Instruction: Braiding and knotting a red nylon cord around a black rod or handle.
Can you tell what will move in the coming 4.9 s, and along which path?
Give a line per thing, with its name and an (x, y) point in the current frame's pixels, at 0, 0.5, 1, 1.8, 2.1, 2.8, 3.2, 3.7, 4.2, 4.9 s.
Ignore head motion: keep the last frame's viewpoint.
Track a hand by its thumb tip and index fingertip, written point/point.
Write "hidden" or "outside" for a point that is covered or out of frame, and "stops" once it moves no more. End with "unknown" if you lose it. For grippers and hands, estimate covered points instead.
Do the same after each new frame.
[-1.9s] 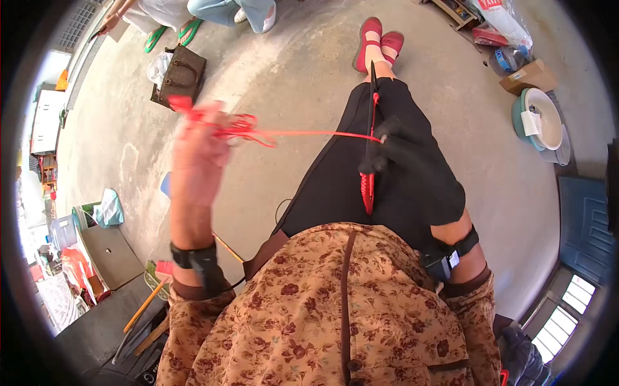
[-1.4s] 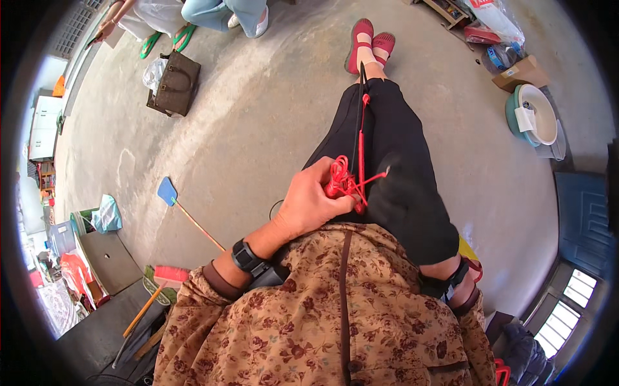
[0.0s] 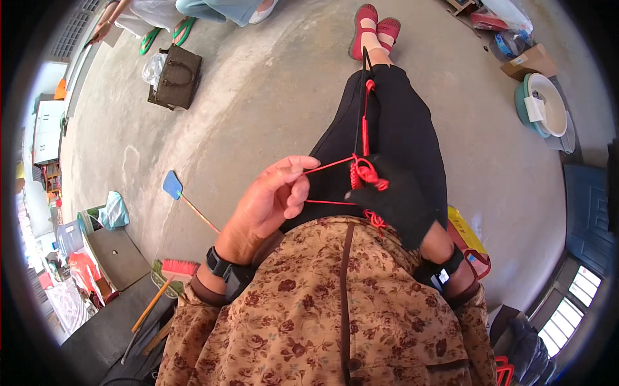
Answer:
red nylon cord bundle: (369, 177) (394, 178) (401, 155) (217, 117) (169, 107) (296, 144) (352, 156) (504, 235) (361, 186) (390, 141)
left hand: (293, 162)/(314, 164) (300, 198)/(306, 213) (321, 143)/(336, 123) (172, 103)/(209, 78) (148, 103)/(169, 86) (307, 152)/(311, 144) (340, 166)/(345, 152) (291, 104)/(337, 112) (283, 191)/(294, 194) (333, 148)/(347, 132)
right hand: (362, 186)/(361, 168) (414, 146)/(399, 150) (412, 136)/(414, 132) (360, 130)/(357, 97) (371, 129)/(369, 107) (425, 131)/(424, 121) (371, 167)/(365, 152) (415, 206)/(408, 184) (342, 194)/(352, 183) (395, 142)/(392, 134)

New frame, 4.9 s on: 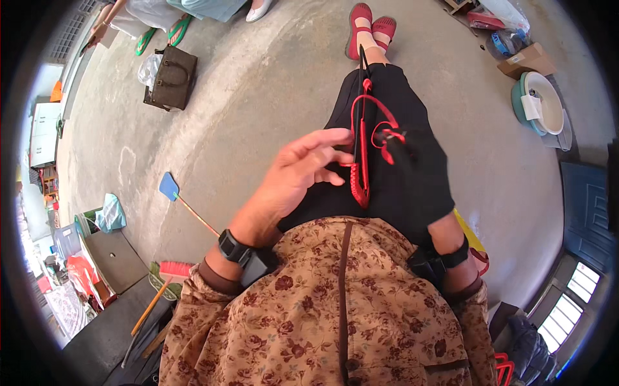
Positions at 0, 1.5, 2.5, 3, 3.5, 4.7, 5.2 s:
red nylon cord bundle: (389, 141) (320, 161) (502, 269) (348, 196) (341, 199) (361, 187) (381, 202)
black wire hanger partly wrapped in red: (362, 130) (362, 130) (362, 130) (351, 133) (350, 126) (346, 138) (350, 140)
left hand: (331, 148)/(346, 132) (334, 181)/(329, 163) (313, 121)/(367, 130) (308, 182)/(313, 188) (336, 162)/(345, 177) (315, 211)/(316, 224) (310, 223)/(313, 236)
right hand: (394, 142)/(390, 134) (395, 174)/(393, 165) (413, 206)/(403, 182) (337, 209)/(347, 189) (334, 210)/(337, 192) (343, 190)/(336, 189) (372, 170)/(354, 182)

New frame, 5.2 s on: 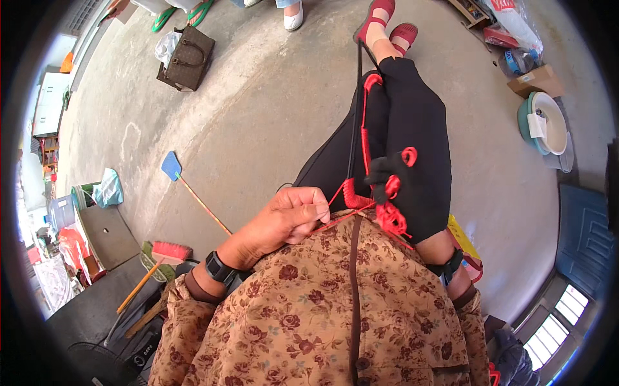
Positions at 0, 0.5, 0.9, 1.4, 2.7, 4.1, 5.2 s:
red nylon cord bundle: (392, 191) (447, 174) (380, 158) (302, 138) (362, 175) (369, 188) (379, 176)
left hand: (323, 205)/(323, 218) (313, 174)/(322, 195) (358, 165)/(366, 150) (297, 127)/(306, 127) (357, 176)/(354, 173) (295, 172)/(312, 175) (315, 192)/(322, 202)
right hand: (386, 161)/(366, 171) (485, 141)/(460, 136) (384, 153)/(377, 144) (400, 146)/(404, 112) (385, 168)/(382, 151) (351, 200)/(358, 189) (358, 185)/(357, 180)

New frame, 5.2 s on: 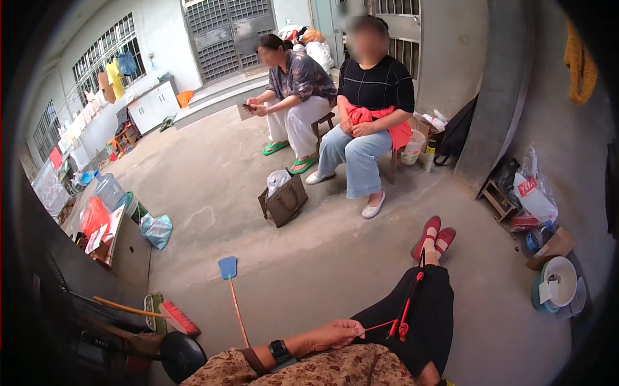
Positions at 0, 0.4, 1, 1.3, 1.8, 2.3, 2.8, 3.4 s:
red nylon cord bundle: (403, 329) (406, 328) (435, 333) (430, 331) (403, 320) (362, 273) (343, 258) (374, 295)
left hand: (361, 328)/(363, 336) (360, 328)/(362, 334) (357, 328)/(358, 335) (366, 316)/(377, 320) (396, 321)/(403, 313) (354, 261)/(362, 263) (345, 250)/(348, 252) (380, 302)/(381, 291)
right hand: (387, 334)/(387, 332) (393, 333)/(393, 330) (445, 327)/(441, 324) (448, 315)/(449, 312) (410, 315)/(411, 310) (447, 315)/(450, 300) (426, 293)/(422, 292) (439, 306)/(438, 303)

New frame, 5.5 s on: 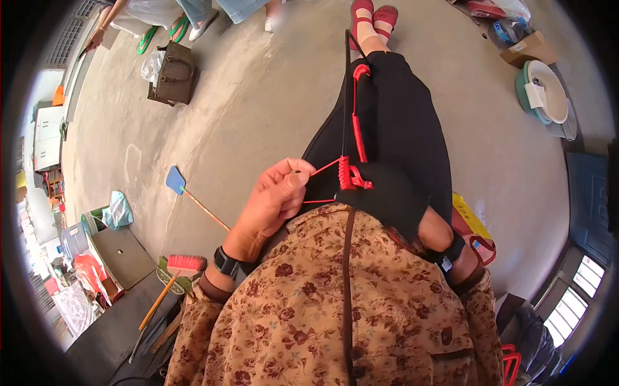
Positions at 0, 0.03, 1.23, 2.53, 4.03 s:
red nylon cord bundle: (360, 179) (359, 179) (303, 130) (340, 152) (356, 192)
left hand: (292, 164)/(307, 170) (297, 171)/(307, 175) (286, 116)/(294, 120) (330, 157)/(331, 148) (337, 143)/(350, 152)
right hand: (346, 198)/(351, 177) (341, 199)/(348, 179) (398, 131)/(398, 106) (376, 152)/(374, 143) (344, 202)/(347, 180)

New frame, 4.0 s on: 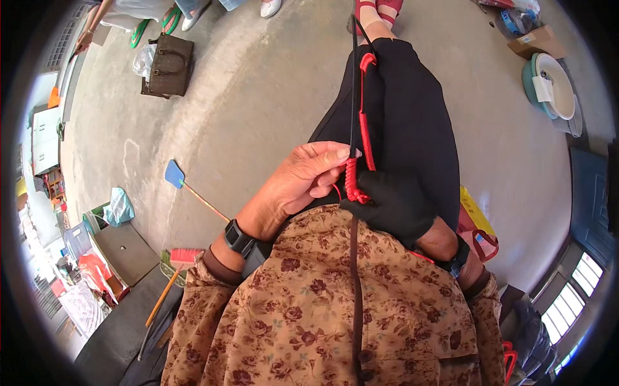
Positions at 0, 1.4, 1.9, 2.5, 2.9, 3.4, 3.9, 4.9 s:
red nylon cord bundle: (361, 196) (413, 183) (443, 206) (405, 209) (402, 225) (425, 161) (431, 224) (389, 158)
left hand: (340, 144)/(354, 153) (317, 217)/(323, 230) (277, 163)/(285, 144) unknown
right hand: (348, 207)/(350, 182) (408, 133)/(390, 132) (468, 162)/(447, 153) (399, 175)/(392, 183) (363, 108)/(355, 120) (360, 56)/(352, 71) (446, 154)/(416, 160) (399, 136)/(396, 131)

